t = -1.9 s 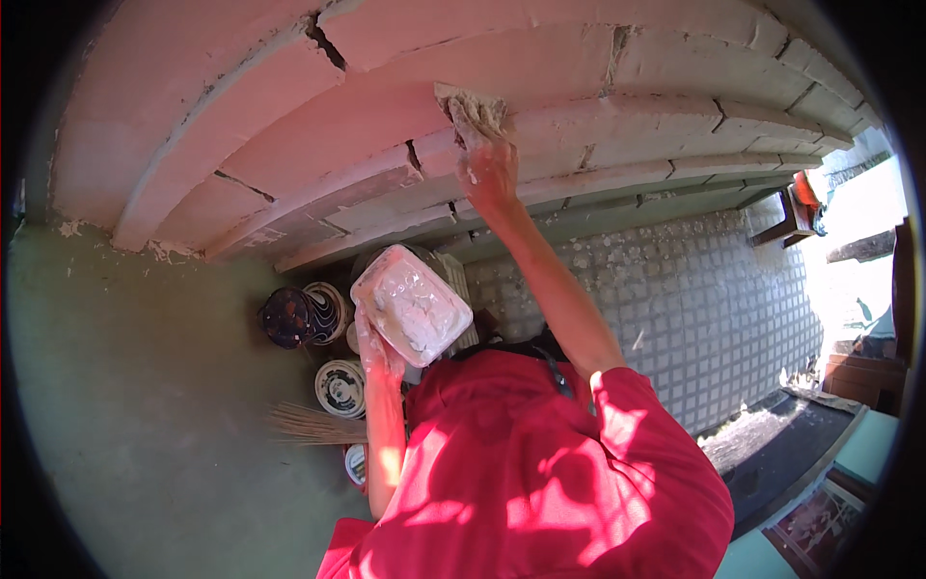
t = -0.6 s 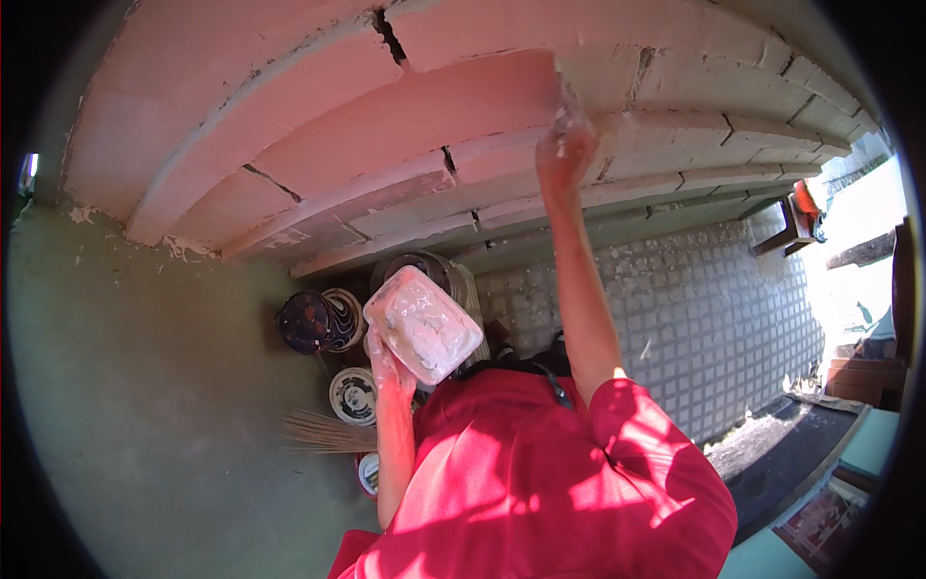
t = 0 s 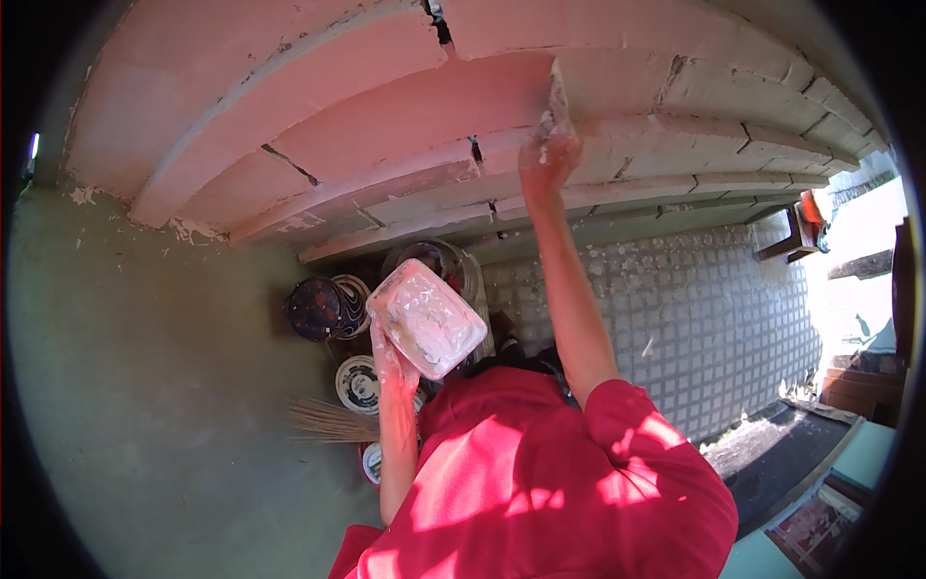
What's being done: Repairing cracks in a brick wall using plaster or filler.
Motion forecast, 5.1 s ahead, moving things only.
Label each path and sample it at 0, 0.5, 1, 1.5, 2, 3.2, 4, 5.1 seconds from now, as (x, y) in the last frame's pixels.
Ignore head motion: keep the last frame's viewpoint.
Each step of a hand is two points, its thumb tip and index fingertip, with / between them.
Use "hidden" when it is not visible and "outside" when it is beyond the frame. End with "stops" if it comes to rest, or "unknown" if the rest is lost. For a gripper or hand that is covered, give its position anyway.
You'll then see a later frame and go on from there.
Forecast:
rectangular plastic plaster tray: (427, 318) (405, 325) (405, 319) (413, 318) (394, 318) (387, 327) hidden (402, 325)
plaster-covered red scraper: (556, 101) (520, 133) (447, 148) (525, 110) (551, 128) (618, 100) (345, 165) (474, 235)
left hand: (373, 316)/(393, 296) (355, 323)/(375, 302) (353, 316)/(374, 296) (360, 313)/(382, 294) (343, 315)/(366, 298) (336, 327)/(359, 311) unknown
right hand: (544, 123)/(554, 97) (513, 150)/(518, 113) (451, 175)/(444, 131) (515, 128)/(518, 111) (532, 150)/(547, 141) (607, 124)/(618, 110) (357, 196)/(347, 154) (495, 255)/(498, 220)

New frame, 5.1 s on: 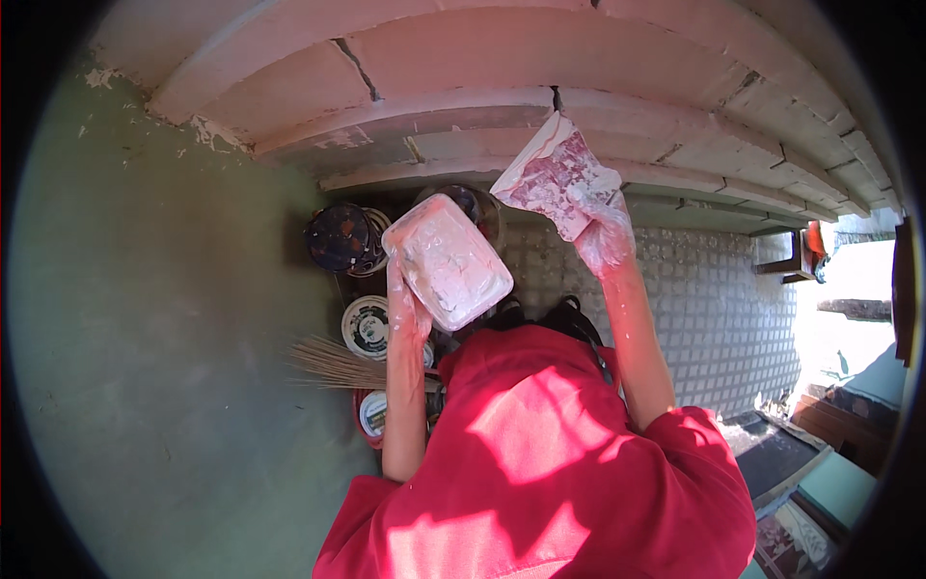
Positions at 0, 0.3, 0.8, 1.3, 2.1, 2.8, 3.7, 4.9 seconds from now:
rectangular plastic plaster tray: (447, 262) (534, 245) (630, 258) (714, 271) (730, 257) (741, 275) (731, 263) (681, 243)
plaster-covered red scraper: (556, 177) (643, 214) (682, 273) (754, 292) (803, 262) (784, 244) (764, 290) (791, 129)
left hand: (393, 251)/(419, 235) (482, 215)/(506, 211) (609, 202)/(620, 210) (702, 224)/(700, 229) (723, 217)/(715, 222) (739, 240)/(729, 244) (725, 227)/(719, 236) (662, 223)/(661, 217)
right hand: (575, 200)/(581, 168) (651, 251)/(664, 206) (696, 320)/(675, 298) (758, 330)/(753, 310) (810, 277)/(805, 241) (780, 245)/(773, 221) (766, 282)/(752, 261) (792, 144)/(794, 134)

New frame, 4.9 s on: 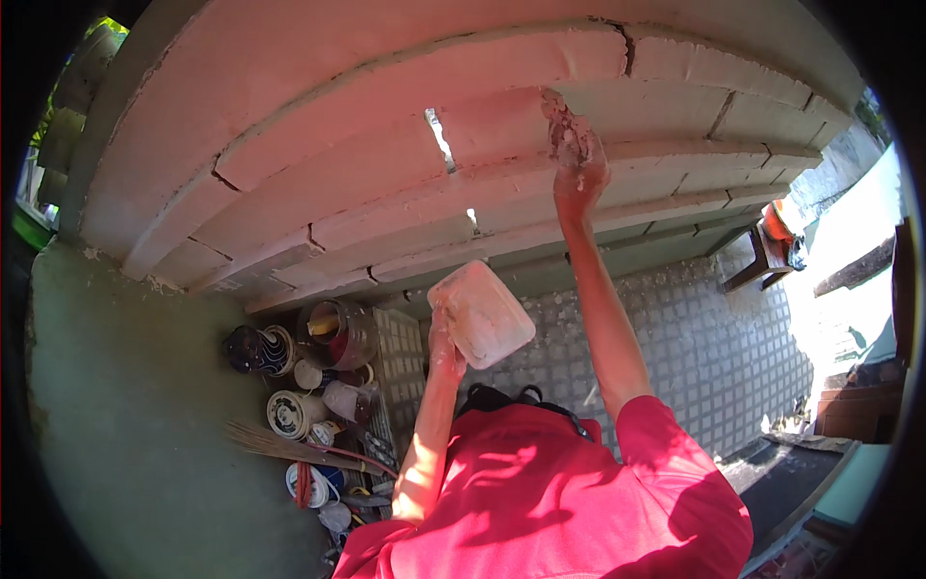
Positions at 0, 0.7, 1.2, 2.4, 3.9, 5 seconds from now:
rectangular plastic plaster tray: (482, 314) (414, 340) (416, 340) (417, 351) (427, 355) (428, 356)
plaster-covered red scraper: (561, 123) (485, 137) (551, 149) (489, 128) (513, 118) (525, 118)
left hand: (438, 303)/(457, 293) (371, 331)/(391, 320) (375, 326)/(397, 316) (375, 345)/(391, 330) (385, 353)/(401, 340) (383, 352)/(400, 338)
right hand: (568, 140)/(574, 125) (470, 164)/(475, 143) (551, 163)/(553, 141) (483, 160)/(477, 130) (496, 140)/(498, 108) (502, 146)/(503, 122)

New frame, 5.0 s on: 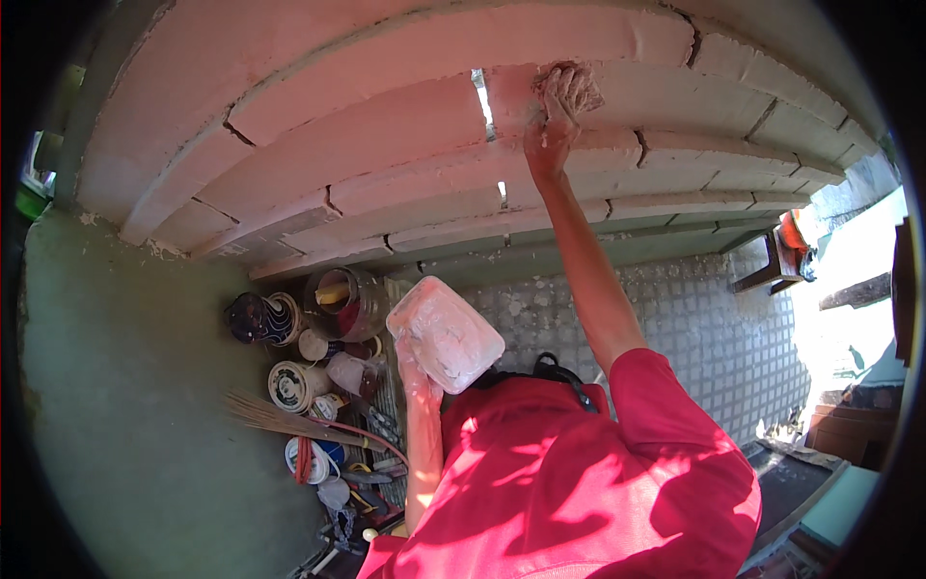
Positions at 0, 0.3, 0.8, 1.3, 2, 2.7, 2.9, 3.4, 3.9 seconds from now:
rectangular plastic plaster tray: (446, 334) (446, 323) (452, 333) (453, 325) (445, 317) (436, 309) (435, 311) (426, 310) hidden
plaster-covered red scraper: (567, 91) (555, 131) (561, 139) (554, 140) (619, 120) (527, 118) (584, 107) (566, 104) (590, 117)
right hand: (540, 118)/(544, 92) (557, 168)/(545, 134) (569, 165)/(538, 137) (563, 169)/(534, 140) (607, 130)/(609, 118) (540, 141)/(537, 101) (569, 126)/(580, 92) (557, 133)/(564, 92) (572, 141)/(580, 109)

